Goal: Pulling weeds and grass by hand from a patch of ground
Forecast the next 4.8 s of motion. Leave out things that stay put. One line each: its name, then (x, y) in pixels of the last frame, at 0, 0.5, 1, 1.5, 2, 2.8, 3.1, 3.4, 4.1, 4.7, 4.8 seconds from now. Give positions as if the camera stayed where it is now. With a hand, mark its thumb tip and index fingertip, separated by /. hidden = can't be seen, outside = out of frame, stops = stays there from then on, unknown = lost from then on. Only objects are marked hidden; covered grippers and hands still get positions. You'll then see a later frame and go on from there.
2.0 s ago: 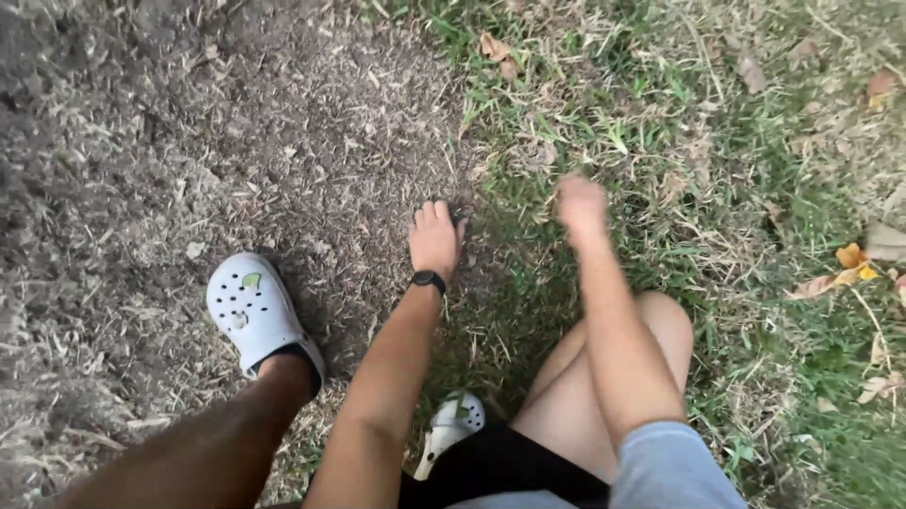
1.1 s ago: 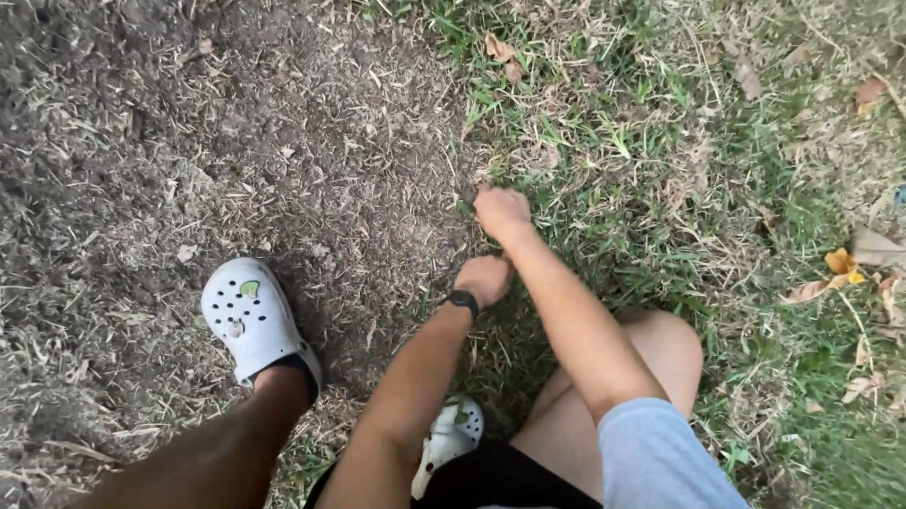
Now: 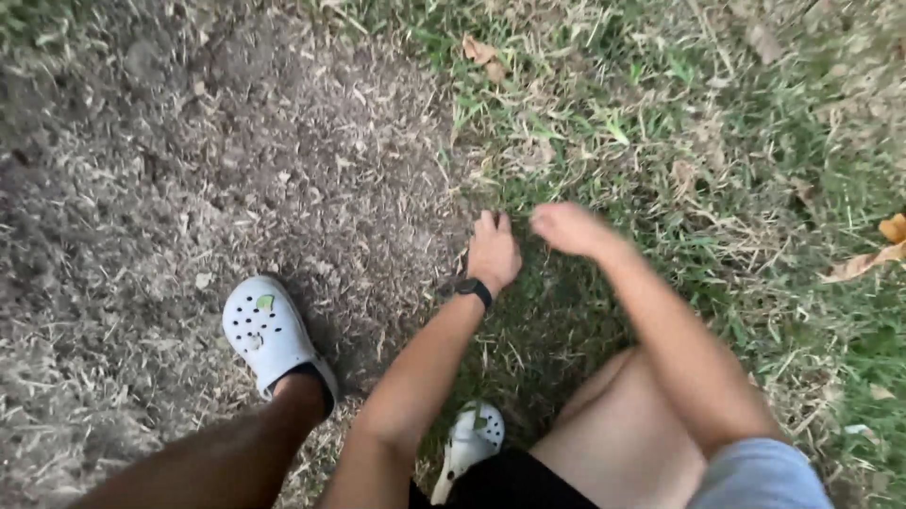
left hand: (513, 247)/(505, 221) (454, 179)/(436, 148) (479, 179)/(473, 188) (522, 254)/(516, 255) (516, 254)/(515, 250) (524, 254)/(519, 251) (563, 268)/(553, 259) (502, 267)/(494, 272) (482, 210)/(481, 238) (492, 210)/(494, 251) (493, 209)/(493, 251)
right hand: (540, 231)/(539, 235) (501, 253)/(532, 204) (499, 252)/(535, 205) (537, 191)/(534, 177) (477, 187)/(489, 174) (589, 217)/(593, 214) (557, 202)/(570, 197) (484, 212)/(504, 190) (507, 221)/(511, 225) (504, 226)/(509, 231) (513, 246)/(521, 250)

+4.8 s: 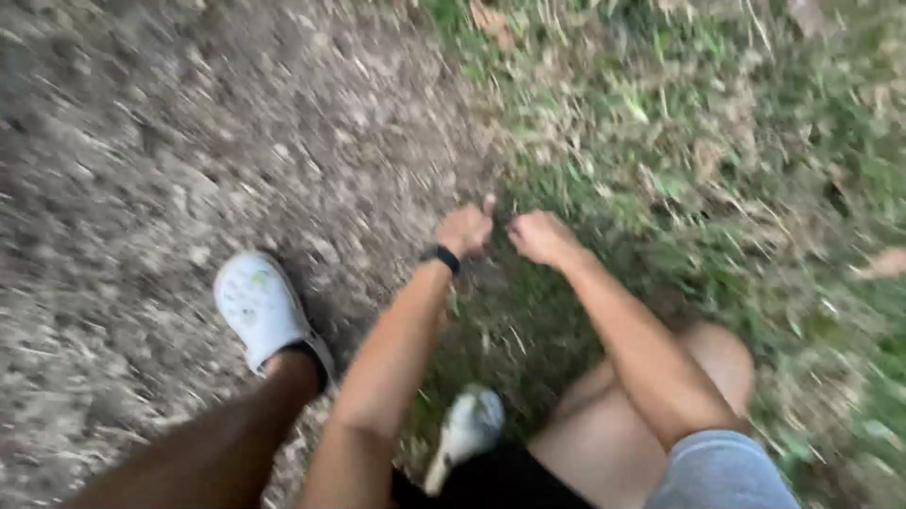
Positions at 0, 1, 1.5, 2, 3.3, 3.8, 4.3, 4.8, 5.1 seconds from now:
tuft of green and dry grass: hidden hidden hidden hidden hidden (520, 160) (504, 173) (601, 188) (673, 170)
left hand: (488, 196)/(489, 240) (462, 245)/(450, 245) (485, 225)/(488, 242) (487, 202)/(501, 231) (487, 232)/(478, 237) (488, 233)/(480, 238) (487, 224)/(479, 231) (488, 223)/(480, 223) (499, 220)/(503, 198)
right hand: (509, 235)/(518, 240) (482, 219)/(499, 211) (494, 222)/(499, 230) (496, 231)/(500, 238) (501, 229)/(480, 187) (507, 186)/(512, 178) (499, 178)/(515, 197) (634, 200)/(644, 203) (666, 179)/(708, 154)

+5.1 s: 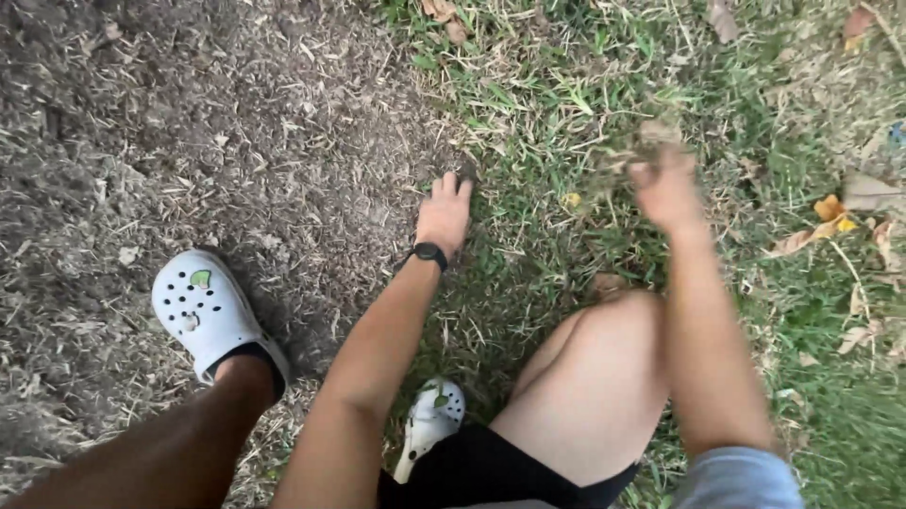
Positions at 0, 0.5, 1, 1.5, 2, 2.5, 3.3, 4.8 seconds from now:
small tuft of grass: (462, 173) (464, 177) (530, 229) (558, 283) hidden hidden hidden hidden
left hand: (462, 207)/(465, 185) (469, 197)/(466, 195) (539, 248)/(521, 252) (569, 299)/(560, 283) (529, 299)/(521, 297) (448, 217)/(438, 219) (466, 198)/(454, 208) (456, 222)/(466, 212)
right hand: (618, 166)/(653, 144) (518, 238)/(545, 209) (531, 245)/(533, 229) (515, 206)/(506, 197) (451, 200)/(461, 207) (473, 202)/(483, 210) (541, 217)/(560, 205) (535, 220)/(550, 205)

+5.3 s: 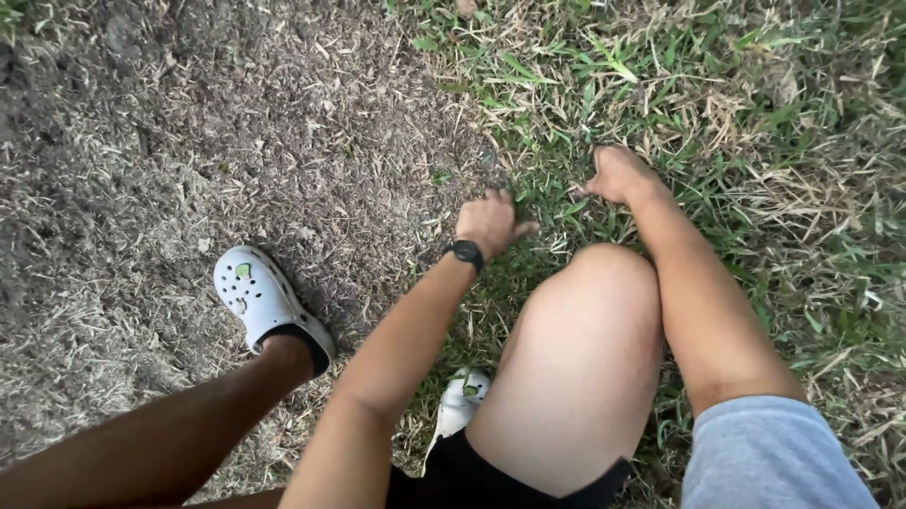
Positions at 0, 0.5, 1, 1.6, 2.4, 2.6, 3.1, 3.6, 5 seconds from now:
left hand: (533, 230)/(501, 198) (526, 253)/(516, 251) (519, 197)/(486, 173) (551, 236)/(542, 242) (302, 320)/(335, 293) (360, 274)/(375, 271) (371, 295)/(388, 289) (347, 325)/(364, 310) (361, 311)/(375, 297)
right hand: (582, 207)/(600, 194) (581, 205)/(604, 190) (579, 202)/(600, 189) (584, 189)/(598, 181) (531, 185)/(545, 189) (487, 165)/(467, 138) (485, 126)/(507, 106) (471, 149)/(497, 166) (533, 190)/(549, 190)

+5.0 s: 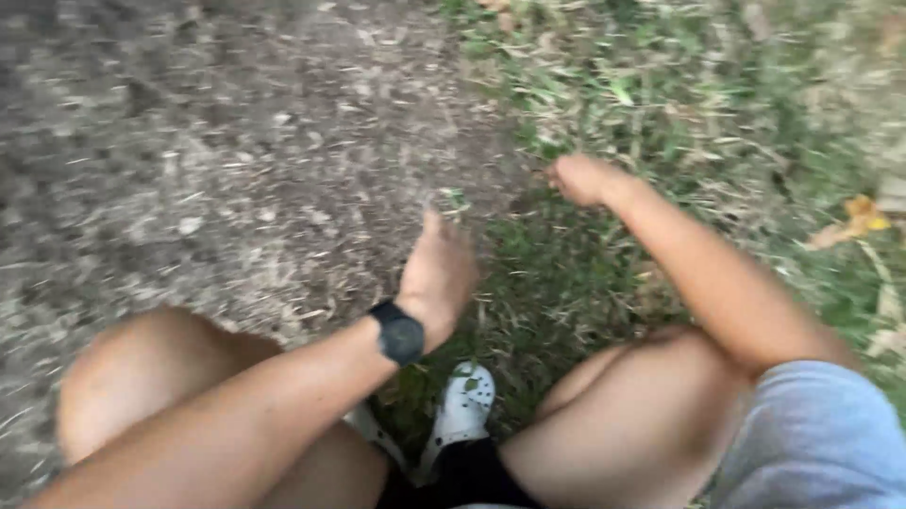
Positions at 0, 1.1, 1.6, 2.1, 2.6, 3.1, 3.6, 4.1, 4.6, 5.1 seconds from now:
clump of grass and weeds: hidden (550, 130) (550, 130) (568, 128) (761, 195) hidden hidden hidden hidden hidden
left hand: (456, 267)/(456, 259) (432, 292)/(421, 287) (465, 310)/(448, 298) (438, 303)/(431, 300) (444, 303)/(472, 268) (503, 290)/(496, 284) (491, 296)/(483, 295) (447, 259)/(450, 257) (466, 217)/(462, 192) (468, 230)/(462, 198)
right hand: (549, 186)/(559, 189) (522, 251)/(530, 257) (538, 158)/(540, 127) (548, 162)/(552, 179) (744, 244)/(744, 231) (552, 142)/(551, 110) (532, 130)/(540, 147) (734, 161)/(730, 173) (553, 130)/(538, 109) (534, 123)/(538, 134)

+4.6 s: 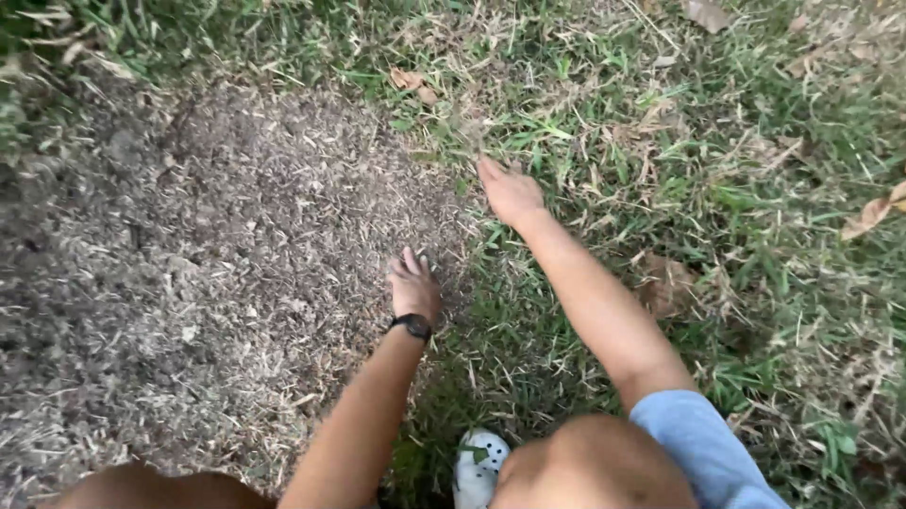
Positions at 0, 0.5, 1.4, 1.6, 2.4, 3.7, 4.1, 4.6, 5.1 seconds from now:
left hand: (426, 287)/(422, 262) (437, 297)/(428, 267) (432, 287)/(424, 266) (437, 286)/(431, 259) (430, 319)/(429, 331) (442, 331)/(436, 330) (430, 319)/(422, 321) (487, 326)/(504, 313) (622, 392)/(626, 372)
right hand: (493, 186)/(478, 169) (489, 180)/(499, 188) (563, 172)/(565, 180) (648, 212)/(659, 219) (483, 219)/(471, 174) (469, 179)/(478, 191) (516, 209)/(521, 221) (831, 357)/outside (801, 485)/(803, 452)

